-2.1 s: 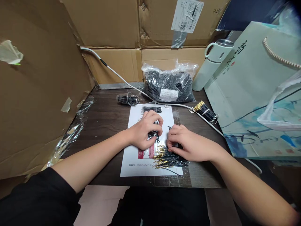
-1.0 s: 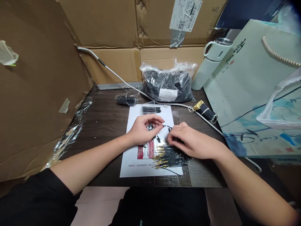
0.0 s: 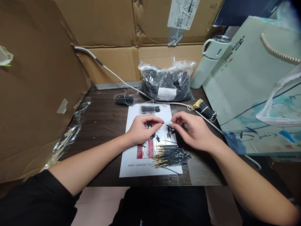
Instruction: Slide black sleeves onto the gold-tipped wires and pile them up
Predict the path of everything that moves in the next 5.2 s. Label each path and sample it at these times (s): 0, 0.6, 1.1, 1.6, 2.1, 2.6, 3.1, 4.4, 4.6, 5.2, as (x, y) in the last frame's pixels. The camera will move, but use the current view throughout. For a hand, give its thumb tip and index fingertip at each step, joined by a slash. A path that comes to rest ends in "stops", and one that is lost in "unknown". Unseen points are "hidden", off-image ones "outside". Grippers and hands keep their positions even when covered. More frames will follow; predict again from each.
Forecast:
left hand: (163, 125)/(163, 123) (162, 126)/(165, 126) (163, 126)/(165, 125) (163, 126)/(165, 125) (164, 126)/(165, 125) (163, 126)/(164, 125) (163, 126)/(164, 125) (158, 138)/(160, 139) (159, 137)/(160, 139) (161, 133)/(159, 135)
right hand: (175, 125)/(173, 124) (175, 125)/(173, 125) (174, 126)/(172, 126) (172, 126)/(171, 126) (171, 126)/(171, 125) (171, 125)/(170, 128) (171, 125)/(170, 127) (172, 142)/(172, 143) (172, 141)/(173, 144) (176, 131)/(175, 134)

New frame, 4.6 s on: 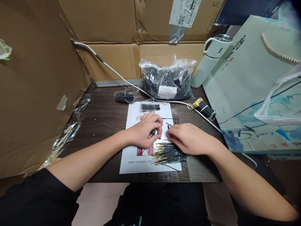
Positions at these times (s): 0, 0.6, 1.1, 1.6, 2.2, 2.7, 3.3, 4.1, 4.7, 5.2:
short black sleeve: hidden (161, 131) (164, 120) (163, 119) (164, 121) (164, 122) stops
left hand: (159, 135)/(160, 137) (161, 131)/(159, 133) (163, 121)/(164, 121) (164, 121)/(163, 118) (164, 122)/(163, 118) (166, 124)/(164, 120) (166, 125)/(164, 122) (167, 126)/(165, 121) (166, 124)/(165, 123) (166, 124)/(165, 123)
right hand: (172, 138)/(173, 142) (176, 129)/(175, 132) (174, 126)/(174, 129) (174, 121)/(171, 121) (172, 125)/(171, 126) (172, 123)/(171, 125) (172, 125)/(170, 127) (171, 123)/(170, 125) stops

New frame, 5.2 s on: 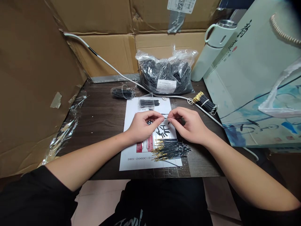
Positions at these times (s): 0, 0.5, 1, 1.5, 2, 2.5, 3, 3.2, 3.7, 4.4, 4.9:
short black sleeve: hidden hidden hidden hidden hidden (161, 125) (162, 120) (162, 115) (163, 117) (165, 120) (165, 121)
left hand: (165, 120)/(164, 119) (165, 121)/(164, 118) (164, 121)/(164, 119) (160, 118)/(160, 117) (162, 125)/(163, 125) (160, 126)/(161, 128) (163, 120)/(162, 117) (163, 117)/(164, 115) (163, 118)/(164, 117) (163, 121)/(165, 120) (164, 122)/(166, 121)

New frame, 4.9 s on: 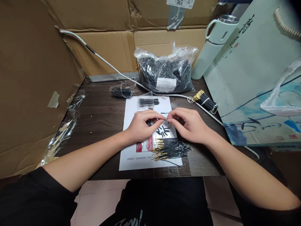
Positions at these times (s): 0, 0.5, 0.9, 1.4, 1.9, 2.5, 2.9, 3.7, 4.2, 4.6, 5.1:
short black sleeve: (165, 120) (165, 119) (164, 119) (165, 119) (165, 119) (163, 115) stops
short black sleeve: hidden hidden hidden hidden hidden hidden hidden (162, 129) (162, 119) stops
right hand: (170, 121)/(169, 123) (170, 119)/(170, 121) (170, 120)/(169, 122) (170, 120)/(170, 121) (170, 120)/(169, 121) (171, 115)/(170, 117) (168, 114)/(168, 114) (172, 138)/(173, 141) (171, 139)/(170, 141) (170, 139)/(172, 143) (171, 139)/(173, 142)

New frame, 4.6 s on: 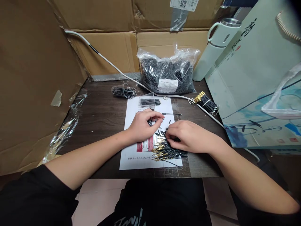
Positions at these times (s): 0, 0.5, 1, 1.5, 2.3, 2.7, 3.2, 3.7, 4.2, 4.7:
gold-tipped black wire: hidden hidden hidden (166, 138) (170, 119) stops
right hand: (170, 140)/(173, 143) (172, 140)/(173, 143) (170, 138)/(172, 141) (169, 137)/(171, 141) (173, 119)/(173, 123) (173, 120)/(172, 124) (171, 119)/(171, 124) stops

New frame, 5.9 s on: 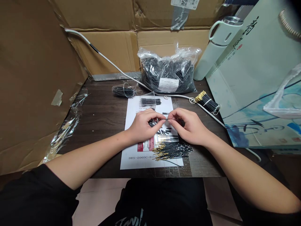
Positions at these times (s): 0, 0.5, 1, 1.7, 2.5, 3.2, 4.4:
gold-tipped black wire: (169, 119) (169, 119) (169, 119) (171, 114) (172, 114) stops
left hand: (164, 121)/(166, 121) (164, 121)/(166, 121) (164, 121)/(166, 120) (161, 126)/(162, 126) (166, 122)/(166, 124) (162, 121)/(162, 122) (161, 121)/(162, 120)
right hand: (171, 121)/(170, 122) (171, 121)/(171, 122) (171, 121)/(171, 122) (171, 115)/(170, 114) (171, 122)/(169, 124) (171, 135)/(174, 138) (169, 136)/(169, 139)

